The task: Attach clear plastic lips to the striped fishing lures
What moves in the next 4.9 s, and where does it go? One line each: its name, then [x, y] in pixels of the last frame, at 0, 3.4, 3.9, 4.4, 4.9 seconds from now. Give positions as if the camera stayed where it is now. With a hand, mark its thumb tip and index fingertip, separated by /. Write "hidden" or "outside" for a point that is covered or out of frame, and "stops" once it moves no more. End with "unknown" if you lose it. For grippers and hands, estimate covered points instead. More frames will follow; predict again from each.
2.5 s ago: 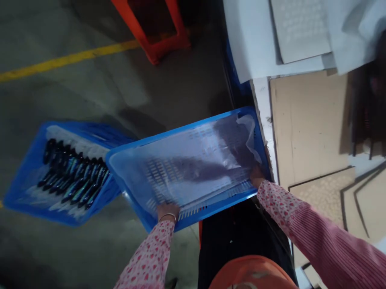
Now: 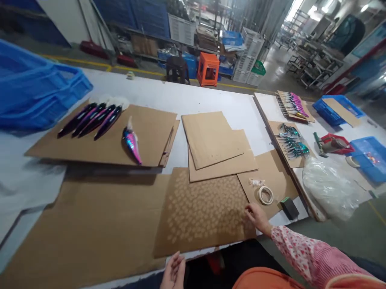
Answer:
rectangular cardboard sheet: [109, 135] [128, 132] [170, 147] [210, 153] [207, 151]
left hand: [183, 260]/[179, 254] [119, 174]/[126, 173] [78, 199]/[97, 186] [153, 181]/[162, 178] [169, 176]/[158, 177]
right hand: [246, 211]/[245, 212] [165, 151]/[167, 153] [206, 157]/[204, 159] unknown

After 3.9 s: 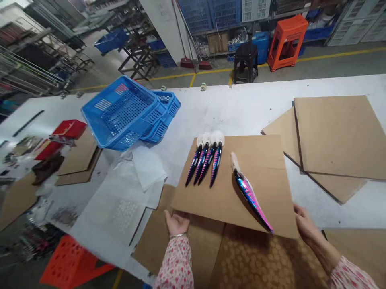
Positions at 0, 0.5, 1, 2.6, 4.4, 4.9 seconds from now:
rectangular cardboard sheet: [235, 181] [288, 198] [279, 197] stops
pink and blue striped lure: [194, 162] [194, 162] [194, 162] outside [258, 264] [258, 264]
pink and blue striped lure: [201, 161] [201, 161] [201, 161] outside [269, 269] [269, 269]
pink and blue striped lure: [209, 161] [209, 161] [209, 161] outside [289, 273] [289, 273]
pink and blue striped lure: [216, 162] [216, 162] [216, 162] outside outside outside
pink and blue striped lure: [249, 195] [249, 195] [249, 195] outside outside outside
left hand: [169, 210]/[180, 199] [216, 216]/[225, 210] [232, 228]/[221, 219] unknown

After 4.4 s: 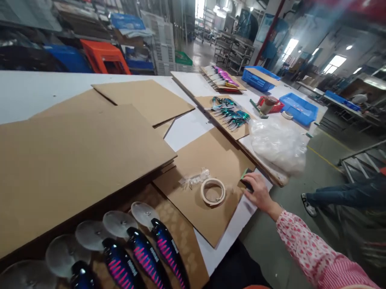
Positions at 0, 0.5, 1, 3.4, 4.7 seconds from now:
pink and blue striped lure: [39, 283] [39, 283] [39, 283] [39, 283] outside
roll of white tape: [213, 192] [212, 188] [208, 197] [215, 198] [212, 202]
right hand: [242, 188]/[242, 181] [218, 197]/[217, 196] [205, 215]/[209, 214] [214, 205]/[207, 196] outside

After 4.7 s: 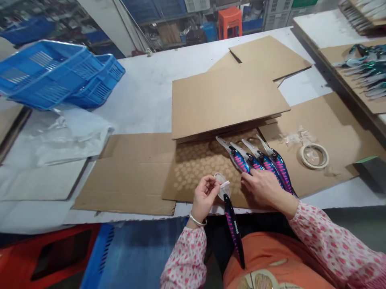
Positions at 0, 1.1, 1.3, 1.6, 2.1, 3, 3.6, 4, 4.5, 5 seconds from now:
pink and blue striped lure: [232, 221] [231, 222] [231, 222] [230, 222] [230, 223] [230, 222] [230, 222] [231, 223] [195, 197] [172, 178]
pink and blue striped lure: [239, 159] [239, 159] [239, 159] [239, 159] [239, 159] [239, 159] [239, 159] [239, 159] [238, 162] [257, 180]
left hand: [219, 185]/[215, 181] [219, 188]/[219, 188] [219, 187]/[219, 187] [218, 187]/[218, 186] [218, 187]/[218, 184] [215, 189]/[216, 179] [217, 189]/[214, 180] [223, 197]/[213, 185] [200, 206]/[191, 192] [194, 181]/[177, 172]
right hand: [243, 183]/[245, 181] [223, 184]/[224, 186] [222, 184]/[224, 187] [223, 187]/[224, 187] [224, 186]/[224, 187] [223, 187]/[224, 190] [223, 186]/[224, 189] [235, 183]/[232, 182] [243, 182]/[233, 177] [293, 172]/[292, 168]

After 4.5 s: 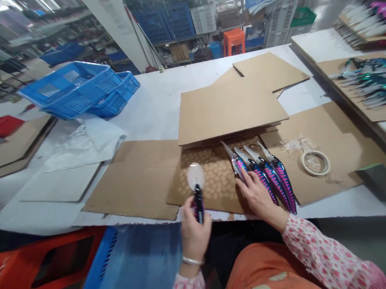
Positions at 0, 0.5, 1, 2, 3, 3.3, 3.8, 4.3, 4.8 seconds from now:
pink and blue striped lure: [198, 201] [176, 182] [176, 188] stops
pink and blue striped lure: [239, 166] [253, 181] [253, 181] [253, 181] [238, 200] [245, 216] [242, 217] stops
roll of white tape: [315, 163] [315, 163] [283, 178] [284, 182] [314, 165] stops
left hand: [203, 210]/[194, 196] [197, 184]/[182, 176] [265, 194]/[262, 179] [263, 202]/[263, 201] [223, 174]/[221, 173] [231, 197]/[228, 193] [228, 188]/[228, 187] [228, 186]/[228, 182] [226, 188]/[226, 188]
right hand: [245, 187]/[234, 182] [293, 177]/[291, 173] [286, 191]/[285, 192] [281, 195]/[276, 194] [256, 191]/[250, 186] [235, 188]/[233, 187] [231, 184]/[233, 187] stops

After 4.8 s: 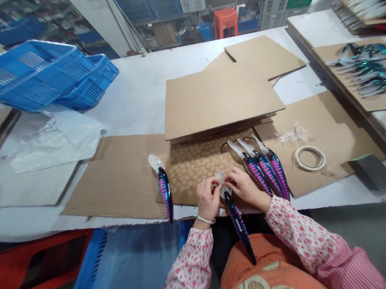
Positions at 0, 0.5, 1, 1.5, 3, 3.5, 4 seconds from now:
pink and blue striped lure: [236, 218] [236, 218] [237, 217] [237, 219] [187, 180] stops
pink and blue striped lure: [253, 169] [253, 169] [253, 169] [253, 169] [248, 192] [245, 179] [245, 179]
roll of white tape: [309, 158] [309, 158] [309, 158] [309, 158] [304, 158] [278, 181] [285, 179]
left hand: [219, 184]/[219, 184] [218, 185]/[219, 175] [221, 188]/[221, 182] [221, 182]/[220, 176] [255, 187]/[250, 174] [261, 192]/[263, 185] [261, 195]/[262, 198]
right hand: [226, 182]/[225, 183] [224, 183]/[224, 186] [224, 183]/[225, 186] [232, 207]/[230, 193] [303, 169]/[301, 169] [273, 197]/[273, 196] [279, 190]/[274, 190]

